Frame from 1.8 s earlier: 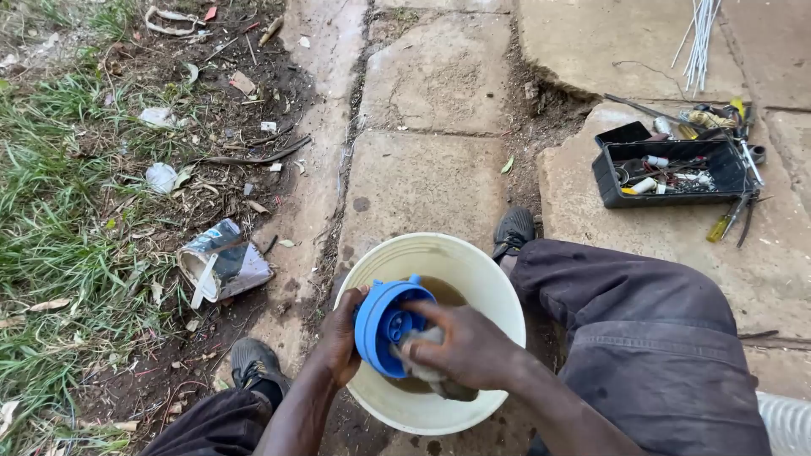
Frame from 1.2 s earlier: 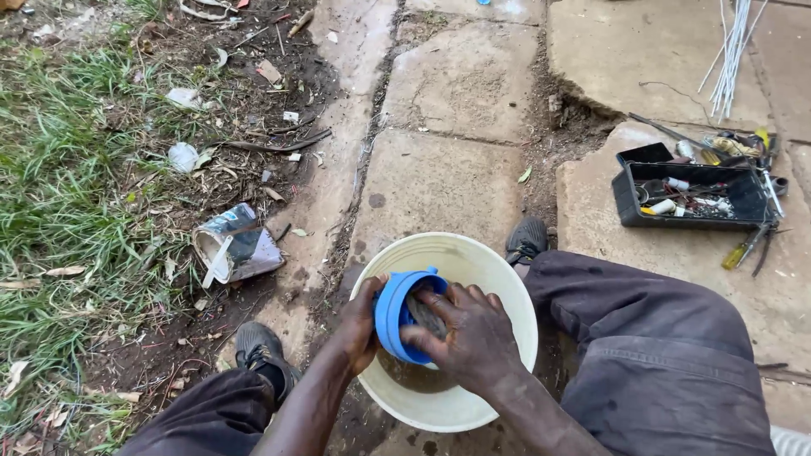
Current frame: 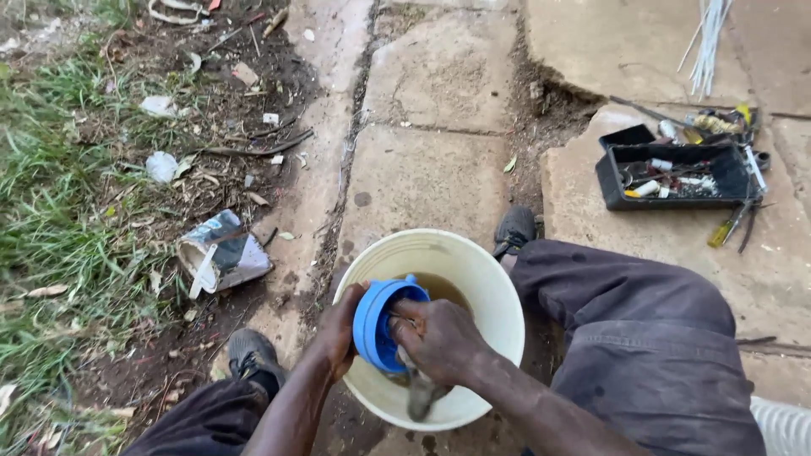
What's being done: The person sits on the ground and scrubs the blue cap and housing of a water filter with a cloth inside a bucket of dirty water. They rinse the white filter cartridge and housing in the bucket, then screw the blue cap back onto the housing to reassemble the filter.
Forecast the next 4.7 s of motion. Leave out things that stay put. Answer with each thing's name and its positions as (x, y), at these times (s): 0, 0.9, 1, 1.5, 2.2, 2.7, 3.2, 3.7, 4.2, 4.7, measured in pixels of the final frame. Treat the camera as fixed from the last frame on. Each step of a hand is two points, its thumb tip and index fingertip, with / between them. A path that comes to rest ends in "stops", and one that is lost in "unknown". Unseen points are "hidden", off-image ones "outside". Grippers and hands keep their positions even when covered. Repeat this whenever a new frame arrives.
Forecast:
blue plastic filter cap: (387, 326) (388, 316) (387, 313) (392, 327) (391, 309) (394, 308) (395, 312) (394, 308) (414, 339) (381, 371)
grey-brown cloth rag: (421, 384) (401, 348) (407, 360) (443, 360) (447, 331) (439, 340) (426, 370) (452, 353) hidden hidden
left hand: (361, 285)/(381, 303) (360, 282)/(377, 300) (356, 282)/(378, 290) (360, 285)/(383, 299) (346, 280)/(375, 277) (348, 279)/(376, 282) (362, 291)/(381, 274) (376, 307)/(381, 265) (387, 301)/(396, 297) (338, 351)/(354, 332)
right hand: (403, 327)/(389, 313) (395, 323)/(393, 321) (391, 319)/(388, 304) (417, 339)/(405, 314) (437, 296)/(442, 284) (444, 287)/(463, 280) (420, 310)/(401, 287) (414, 305)/(405, 285) (415, 359)/(408, 346) (401, 416)/(389, 389)

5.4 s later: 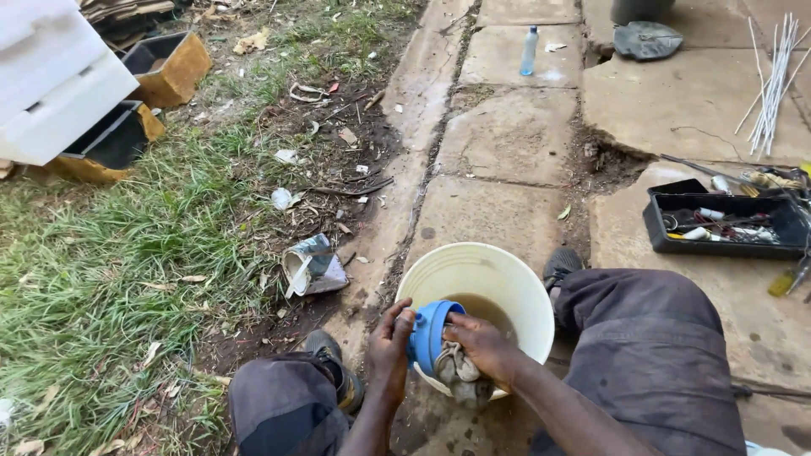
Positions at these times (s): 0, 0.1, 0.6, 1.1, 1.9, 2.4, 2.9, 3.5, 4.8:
blue plastic filter cap: (432, 336) (427, 337) (420, 350) (417, 341) (417, 339) (418, 332) (418, 359) (411, 346) (413, 339)
grey-brown cloth rag: (461, 370) (450, 372) (457, 360) (466, 345) (431, 341) (434, 395) (440, 380) (447, 361) (454, 364)
left hand: (409, 314)/(412, 301) (395, 309)/(410, 306) (395, 320)/(407, 317) (393, 314)/(407, 308) (393, 312)/(406, 309) (390, 309)/(404, 308) (403, 320)/(410, 323) (399, 313)/(410, 313) (391, 308)/(407, 313)
right hand: (447, 334)/(448, 320) (438, 336)/(439, 321) (433, 349)/(419, 330) (453, 310)/(452, 326) (421, 328)/(421, 331) (419, 348)/(403, 322) (445, 367)/(439, 348) (430, 350)/(416, 319) (434, 331)/(425, 330)

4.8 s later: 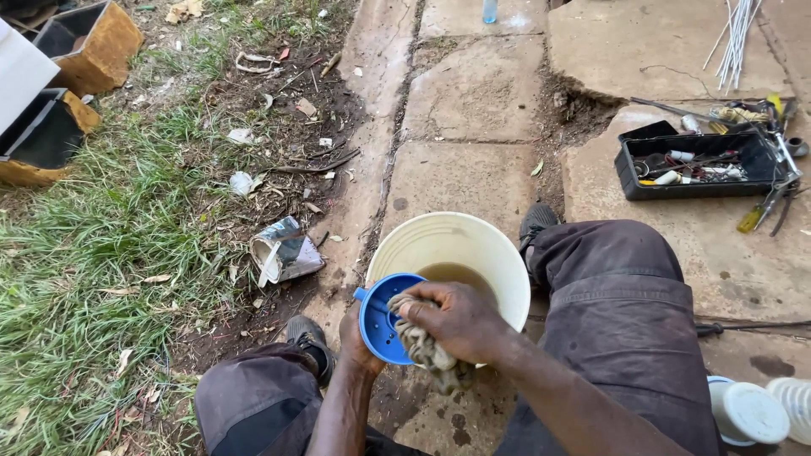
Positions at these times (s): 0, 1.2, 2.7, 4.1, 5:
blue plastic filter cap: (393, 318) (404, 309) (414, 321) (397, 318) (389, 306)
grey-brown cloth rag: (428, 345) (404, 338) (427, 391) (442, 388) (438, 389)
left hand: (367, 289)/(384, 291) (358, 274)/(376, 272) (383, 287)/(398, 289) (364, 275)/(377, 282) (348, 272)/(362, 272)
right hand: (404, 313)/(397, 312) (404, 339)/(413, 329) (405, 392)/(398, 374) (415, 379)/(427, 369) (407, 346)/(389, 321)

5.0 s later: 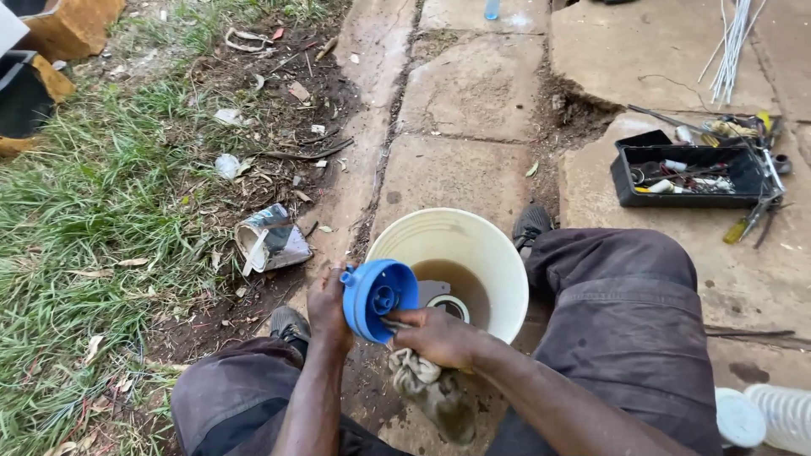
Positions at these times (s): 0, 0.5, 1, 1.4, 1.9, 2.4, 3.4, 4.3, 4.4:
blue plastic filter cap: (380, 301) (391, 332) (377, 314) (373, 316) (371, 315) (377, 316) (386, 329) stops
grey-brown cloth rag: (428, 388) (417, 365) (406, 344) (416, 408) (408, 418) (405, 315) (409, 324) (432, 361) (403, 324)
left hand: (339, 265)/(354, 265) (367, 286)/(379, 295) (338, 269)/(353, 277) (332, 272)/(347, 271) (328, 274)/(344, 275) (340, 282)/(351, 289) (363, 293)/(366, 302) (359, 280)/(366, 291) (363, 287)/(370, 290)
right hand: (399, 343)/(381, 317) (400, 373)/(404, 372) (405, 354)/(384, 325) (394, 363)/(376, 338) (391, 384)/(370, 352) (429, 335)/(386, 309) (424, 330)/(413, 323) (411, 337)/(389, 306) (410, 330)/(390, 313)

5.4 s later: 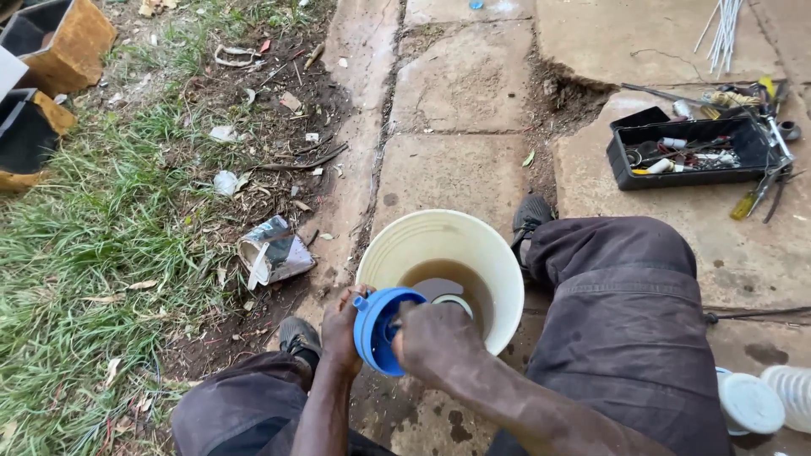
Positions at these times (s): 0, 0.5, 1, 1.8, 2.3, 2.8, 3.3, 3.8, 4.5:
blue plastic filter cap: (387, 331) (376, 326) (363, 324) (357, 342) (325, 354) (368, 340) (364, 334) (279, 337) (292, 336)
grey-brown cloth rag: (395, 329) (416, 331) (400, 351) (399, 322) (414, 371) (440, 393) (386, 395) (421, 321) hidden
left hand: (358, 289)/(371, 292) (348, 284)/(362, 288) (353, 280)/(364, 287) (357, 291)/(366, 289) (355, 286)/(368, 287) (349, 290)/(360, 298) (328, 288)/(352, 286) (330, 273)/(340, 279) (350, 278)/(357, 283)
right hand: (407, 332)/(419, 337) (409, 305)/(419, 304) (385, 308)/(391, 291) (395, 323)/(388, 308) (385, 329)/(384, 331) (402, 345)/(404, 339) (375, 342)/(350, 306) (415, 306)/(408, 274) (403, 344)/(396, 282)

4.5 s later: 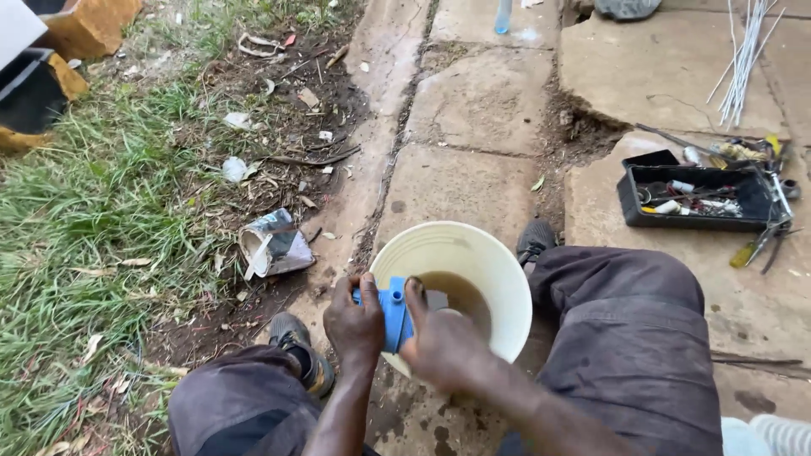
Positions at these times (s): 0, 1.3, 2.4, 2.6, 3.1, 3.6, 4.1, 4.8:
blue plastic filter cap: (390, 314) (460, 244) (456, 251) (456, 253) hidden hidden hidden hidden
grey-brown cloth rag: hidden (492, 269) (508, 258) (505, 256) (499, 260) (472, 301) (427, 305) (461, 320)
pale blue cylindrical filter housing: (453, 323) (453, 323) (453, 323) (455, 333) (452, 294) (395, 300) (387, 293) (391, 310)
left hand: (364, 278)/(369, 285) (424, 304)/(410, 294) (414, 312)/(407, 309) (457, 349)/(456, 343) (398, 301)/(417, 287) (360, 266)/(367, 258) (347, 287)/(354, 282) (335, 283)/(350, 272)
right hand: (416, 348)/(412, 287) (485, 246)/(488, 231) (498, 240)/(494, 236) (496, 236)/(494, 229) (495, 235)/(487, 224) (472, 276)/(451, 247) (417, 308)/(422, 273) (458, 313)/(444, 282)

